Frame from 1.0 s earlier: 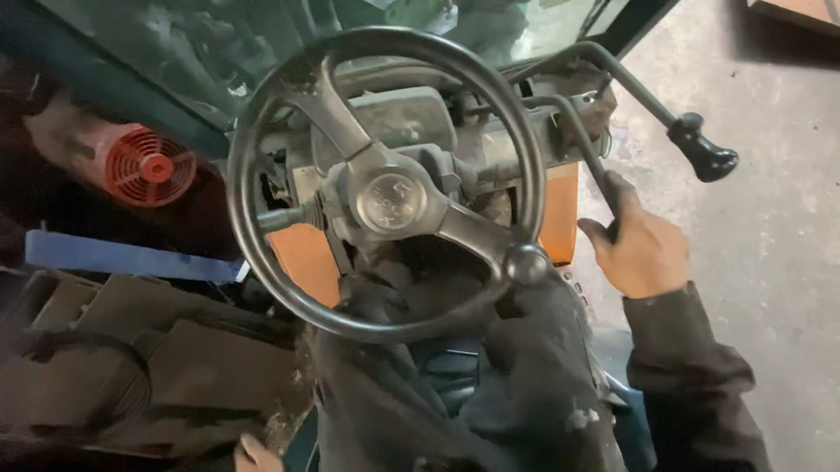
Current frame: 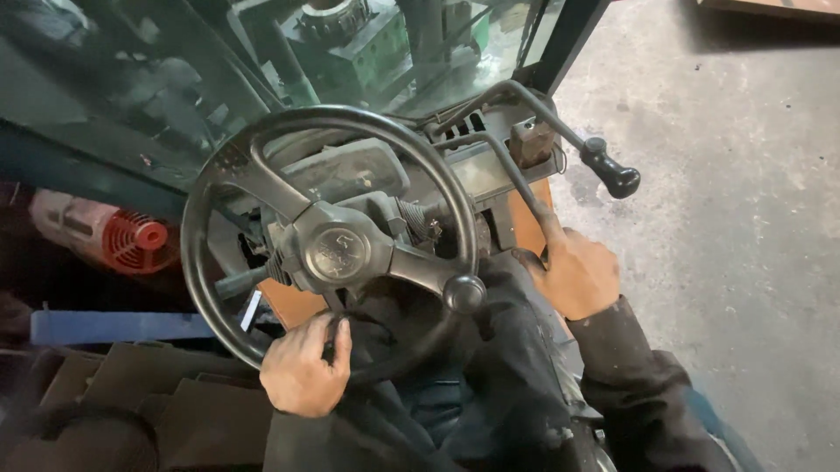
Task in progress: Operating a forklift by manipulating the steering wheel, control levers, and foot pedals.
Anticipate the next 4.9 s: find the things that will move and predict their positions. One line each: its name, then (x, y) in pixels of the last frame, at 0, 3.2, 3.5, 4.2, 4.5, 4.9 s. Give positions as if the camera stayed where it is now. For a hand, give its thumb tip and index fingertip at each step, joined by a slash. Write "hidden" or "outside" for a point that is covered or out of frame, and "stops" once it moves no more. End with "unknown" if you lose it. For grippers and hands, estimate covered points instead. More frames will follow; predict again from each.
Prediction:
shorter hydraulic lever with black knob: (517, 180) hidden (609, 171) (562, 163) (565, 161) (556, 162)
left hand: (345, 321)/(333, 315) (395, 306)/(380, 304) (385, 302)/(369, 311) (378, 299)/(362, 312) (379, 300)/(363, 315) (373, 303)/(357, 318)

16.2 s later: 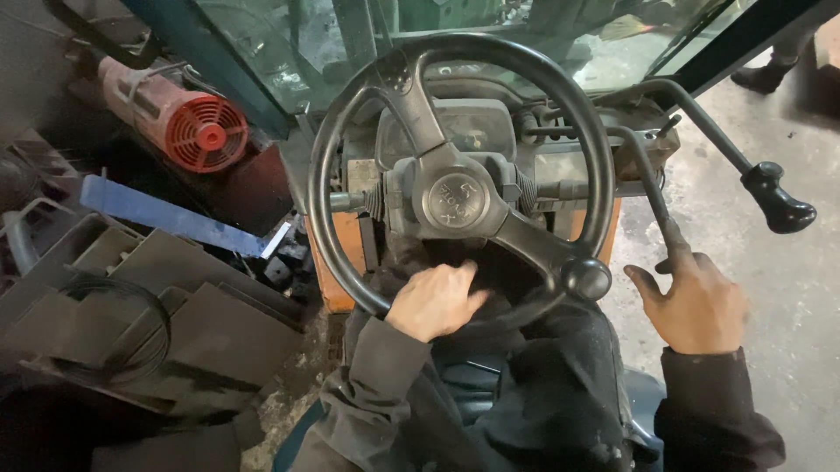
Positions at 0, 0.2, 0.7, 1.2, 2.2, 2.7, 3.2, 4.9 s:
shorter hydraulic lever with black knob: (652, 186) (652, 185) (651, 186) (650, 186) (646, 186) (653, 184) (662, 155) (675, 164)
right hand: (629, 270)/(668, 223) (629, 270)/(670, 222) (631, 270)/(671, 223) (630, 270)/(670, 223) (634, 272)/(673, 229) (635, 270)/(675, 223) (655, 230)/(690, 192) (504, 389)/(502, 358)

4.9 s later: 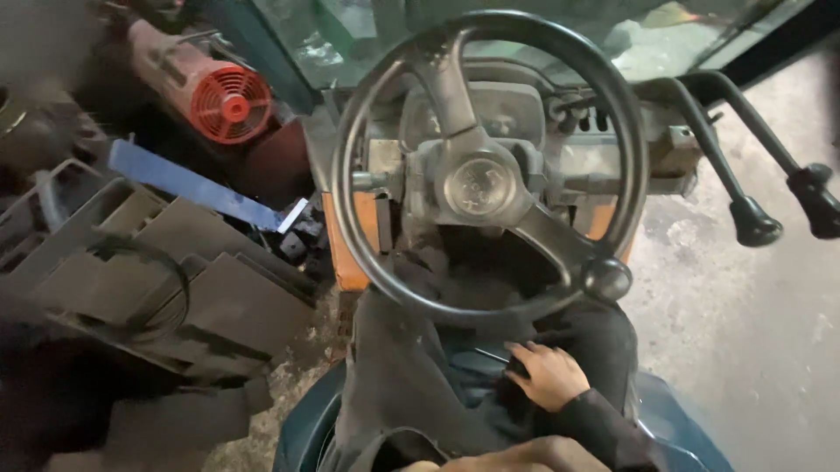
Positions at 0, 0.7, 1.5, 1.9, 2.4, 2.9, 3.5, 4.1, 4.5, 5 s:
right hand: (509, 374)/(507, 344) (522, 382)/(520, 354) (520, 394)/(512, 361) (517, 394)/(510, 363) (514, 393)/(511, 361) (512, 391)/(510, 362) (513, 392)/(507, 361) stops

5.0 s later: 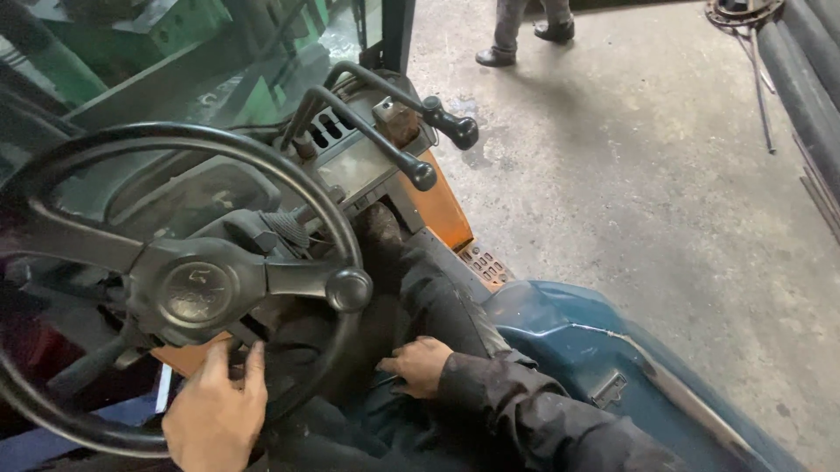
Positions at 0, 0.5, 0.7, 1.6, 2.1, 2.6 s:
left hand: (259, 348)/(234, 348) (263, 339)/(241, 343) (266, 338)/(244, 341) (263, 338)/(241, 342) (260, 340)/(236, 345) (211, 353)/(193, 350)

